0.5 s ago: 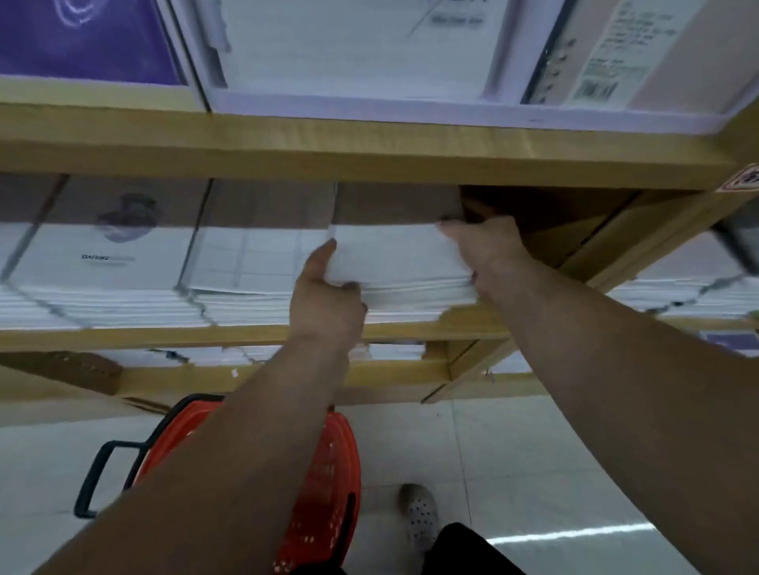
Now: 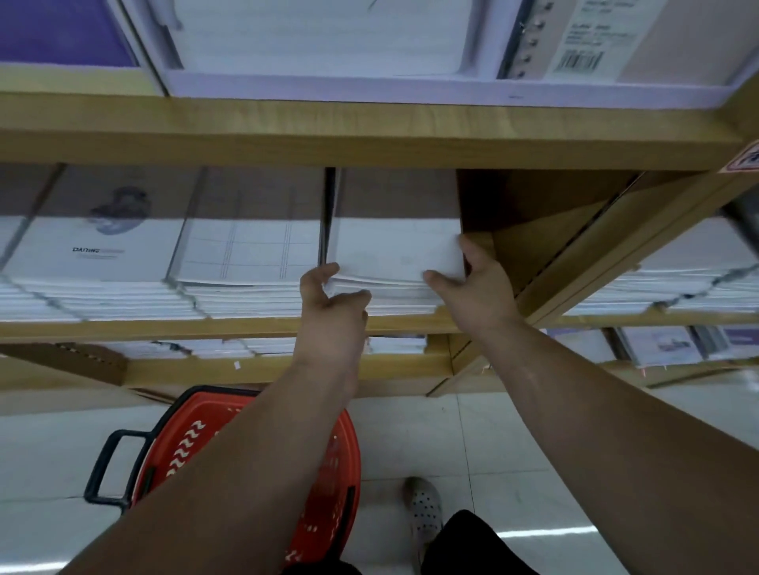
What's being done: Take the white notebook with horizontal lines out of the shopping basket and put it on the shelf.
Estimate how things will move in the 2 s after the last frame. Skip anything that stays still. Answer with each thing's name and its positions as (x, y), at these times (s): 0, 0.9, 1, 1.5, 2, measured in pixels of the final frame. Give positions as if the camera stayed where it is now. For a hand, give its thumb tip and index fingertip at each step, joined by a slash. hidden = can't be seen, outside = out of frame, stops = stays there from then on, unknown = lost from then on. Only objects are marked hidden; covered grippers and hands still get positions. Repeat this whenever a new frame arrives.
stack of white lined notebooks: (395, 229) (325, 237) (277, 237) (240, 228) (240, 228)
left hand: (363, 299)/(339, 267) (268, 276)/(255, 220) (219, 275)/(202, 220) (231, 284)/(198, 222) (241, 275)/(218, 217)
right hand: (423, 270)/(454, 235) (339, 288)/(388, 225) (299, 298)/(344, 228) (282, 261)/(353, 220) (311, 288)/(356, 223)

